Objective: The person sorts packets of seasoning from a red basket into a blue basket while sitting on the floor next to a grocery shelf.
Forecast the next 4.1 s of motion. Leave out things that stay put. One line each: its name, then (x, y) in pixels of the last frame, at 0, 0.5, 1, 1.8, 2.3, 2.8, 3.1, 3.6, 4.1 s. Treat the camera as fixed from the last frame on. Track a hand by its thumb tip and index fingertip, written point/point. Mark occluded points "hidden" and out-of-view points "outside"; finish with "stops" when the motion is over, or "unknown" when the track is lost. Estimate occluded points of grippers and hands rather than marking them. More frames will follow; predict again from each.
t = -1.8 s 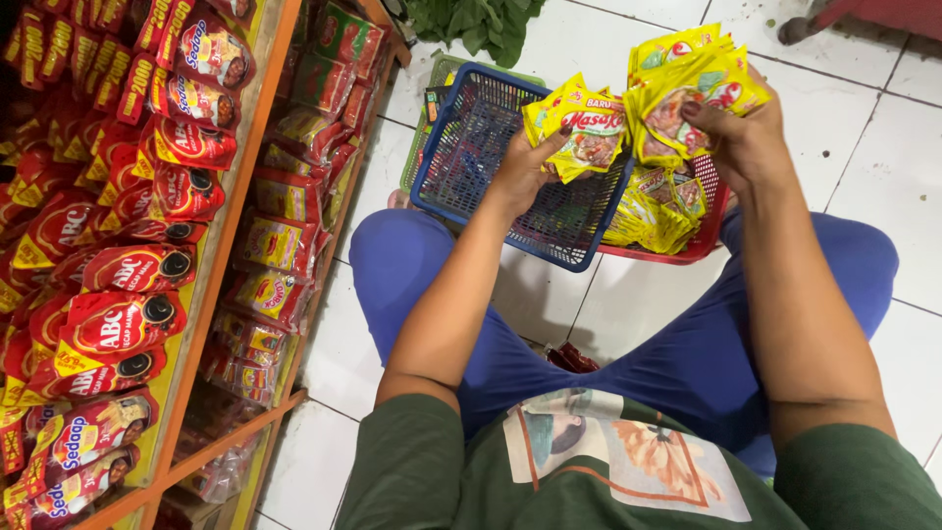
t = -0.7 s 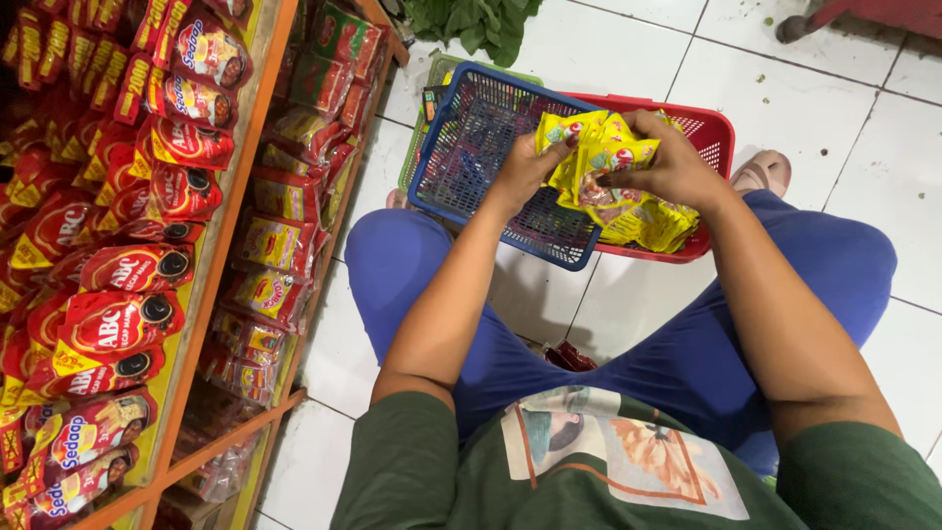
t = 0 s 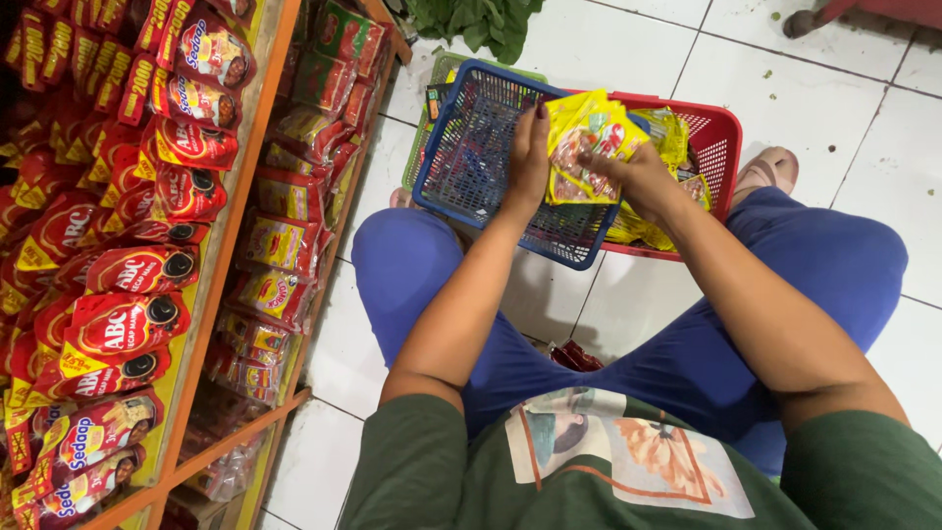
bunch of yellow seasoning packets: (592, 146) (571, 131) (606, 127) (588, 160) (591, 156) (568, 147) (572, 149) (595, 130) (577, 135)
left hand: (539, 114)/(551, 110) (549, 118)/(555, 104) (544, 125)/(541, 97) (588, 146)/(588, 114) (565, 120)/(554, 88) (524, 133)/(533, 127) (544, 130)/(545, 123) (571, 153)/(558, 142) (543, 266)/(513, 245)
right hand: (586, 159)/(582, 139) (588, 174)/(616, 102) (596, 164)/(615, 125) (582, 188)/(583, 159) (591, 155)/(604, 121) (559, 191)/(597, 132) (561, 186)/(614, 103) (592, 158)/(610, 109) (583, 161)/(594, 125)

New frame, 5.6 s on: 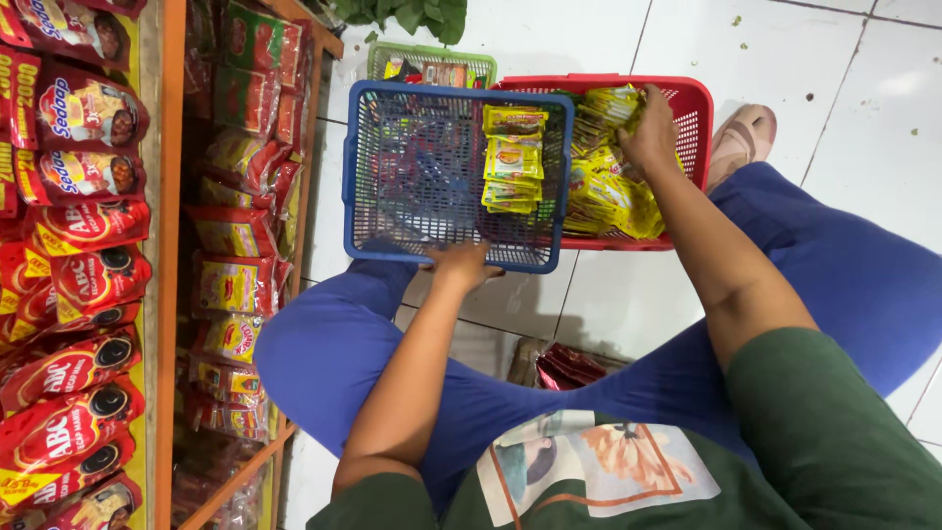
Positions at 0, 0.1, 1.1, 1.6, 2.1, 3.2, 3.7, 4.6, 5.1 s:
blue plastic basket: (458, 177) (457, 178) (439, 181) (439, 181) (454, 169) (462, 168) (460, 174) (477, 127) (460, 129)
bunch of yellow seasoning packets: (512, 159) (512, 159) (512, 159) (512, 159) (512, 159) (510, 116) (509, 113) (520, 60) (492, 63)
small stack of yellow seasoning packets: (615, 112) (612, 109) (515, 171) (548, 176) (566, 169) (511, 144) (521, 140) (536, 91) (508, 96)
left hand: (501, 276)/(484, 249) (501, 280)/(485, 252) (511, 179)/(523, 167) (510, 168)/(515, 160) (492, 168)/(484, 182) (475, 121)/(487, 125) (447, 164)/(427, 139) (501, 156)/(474, 124) (515, 226)/(499, 181)
right hand: (619, 130)/(648, 83) (615, 130)/(642, 87) (545, 224)/(514, 194) (546, 195)/(548, 156) (564, 182)/(569, 163) (526, 168)/(510, 139) (530, 161)/(546, 95) (550, 111)/(569, 38) (596, 199)/(613, 165)

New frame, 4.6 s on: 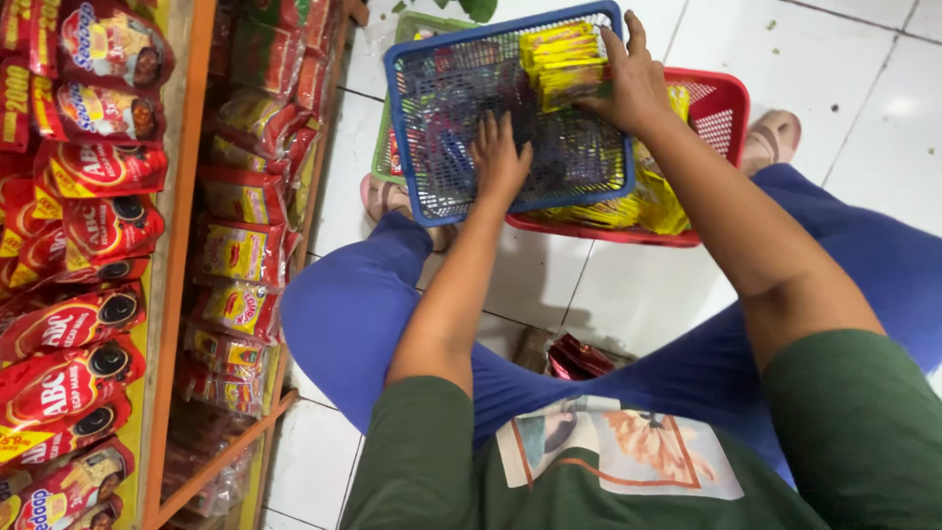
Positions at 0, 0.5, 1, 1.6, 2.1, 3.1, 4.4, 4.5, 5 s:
blue plastic basket: (509, 113) (497, 112) (490, 114) (477, 123) (487, 136) stops
bunch of yellow seasoning packets: (559, 47) (532, 59) stops
small stack of yellow seasoning packets: (571, 81) (543, 84) (543, 84) (543, 84) hidden hidden hidden hidden hidden
thick bunch of yellow seasoning packets: hidden (637, 151) (636, 154) (647, 110) (552, 100) (551, 115) (546, 110) stops
left hand: (529, 146)/(504, 112) (545, 212)/(531, 167) (559, 193)/(544, 150) (582, 155)/(566, 129) (534, 114)/(550, 96) (538, 122)/(544, 110) (534, 127)/(537, 111) (534, 127)/(536, 111) (547, 130)/(540, 109)
right hand: (584, 101)/(610, 29) (620, 194)/(638, 161) (632, 197)/(649, 170) (677, 122)/(698, 95) (567, 189)/(562, 150) (654, 94)/(655, 90) (692, 76)/(674, 100) (691, 78)/(670, 99) (620, 129)/(627, 92)

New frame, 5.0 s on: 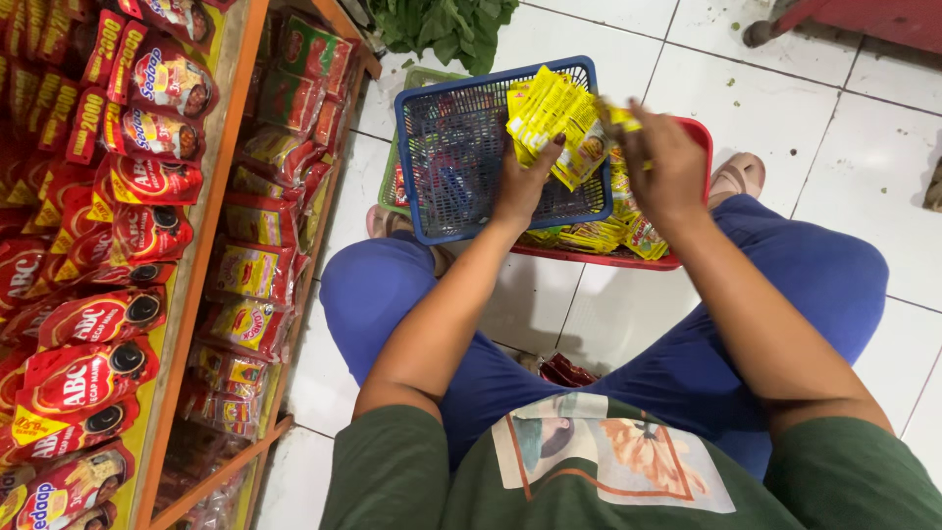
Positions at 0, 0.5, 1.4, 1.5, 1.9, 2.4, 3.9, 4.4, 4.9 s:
thick bunch of yellow seasoning packets: (559, 127) (600, 135) (584, 150) (577, 148) (574, 140) (574, 134) (569, 144) (578, 128) (586, 125)
left hand: (558, 146)/(552, 129) (599, 207)/(602, 130) (575, 165)/(578, 148) (571, 162)/(574, 149) (569, 157)/(570, 143) (567, 152)/(572, 138) (559, 147)/(567, 139) (555, 141)/(556, 127) (555, 146)/(556, 131)
right hand: (624, 142)/(630, 109) (612, 150)/(606, 127) (662, 103)/(666, 106) (701, 85)/(702, 91) (596, 162)/(616, 127) (650, 141)/(648, 122) (594, 188)/(603, 152) (609, 146)/(624, 126) (636, 135)/(639, 113)

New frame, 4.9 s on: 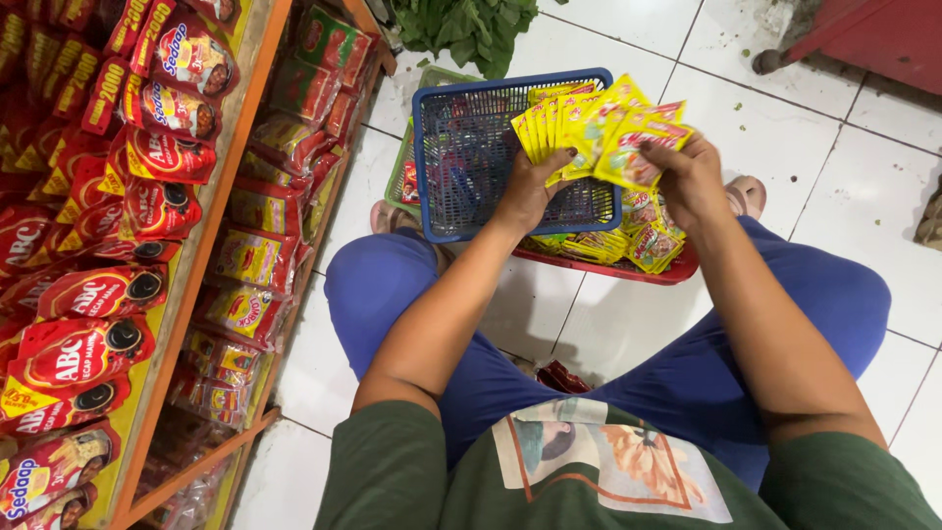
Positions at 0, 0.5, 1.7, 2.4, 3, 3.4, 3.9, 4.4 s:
thick bunch of yellow seasoning packets: (601, 135) (600, 143) (608, 155) (600, 178) (599, 231) (601, 249) (612, 244) (643, 229)
left hand: (568, 154)/(570, 140) (576, 157)/(579, 139) (552, 145)/(568, 138) (575, 162)/(572, 149) (594, 201)/(586, 172) (595, 216)/(587, 194) (611, 233)/(594, 204) (638, 223)/(616, 201)
right hand: (649, 149)/(654, 127) (639, 161)/(632, 142) (636, 166)/(628, 146) (607, 181)/(595, 166) (599, 248)/(596, 218) (602, 266)/(599, 234) (608, 260)/(618, 213) (710, 206)/(648, 189)

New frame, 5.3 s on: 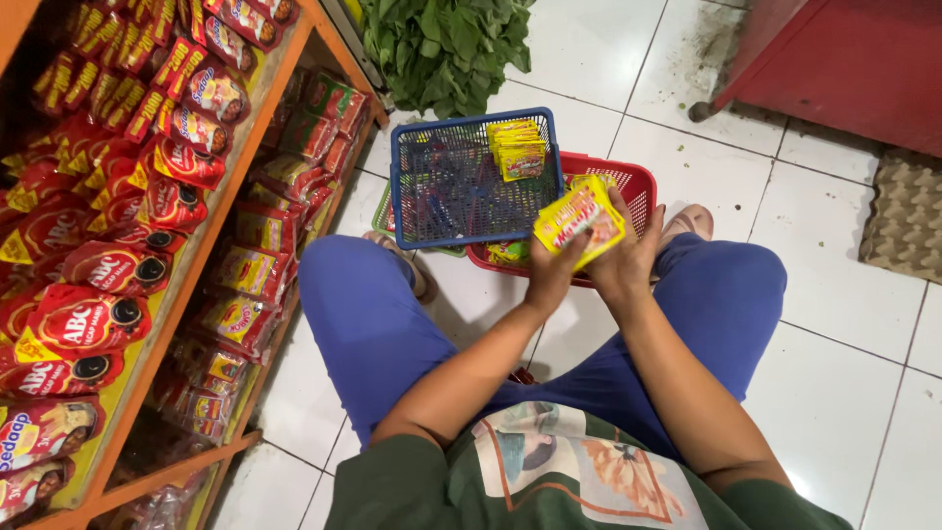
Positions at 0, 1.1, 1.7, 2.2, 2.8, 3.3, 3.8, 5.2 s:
thick bunch of yellow seasoning packets: (580, 222) (540, 268) (563, 252) (560, 246) (560, 244) (566, 244) (622, 214) (561, 175)
left hand: (585, 236)/(577, 210) (558, 257)/(546, 215) (543, 198)/(559, 197) (558, 216)/(560, 211) (555, 211)/(560, 205) (541, 203)/(543, 194) (560, 256)/(546, 233) (555, 287)/(539, 246)
right hand: (661, 211)/(608, 192) (538, 283)/(535, 243) (560, 264)/(558, 235) (556, 252)/(556, 233) (557, 248)/(558, 231) (562, 243)/(557, 233) (622, 212)/(619, 202) (561, 186)/(571, 156)

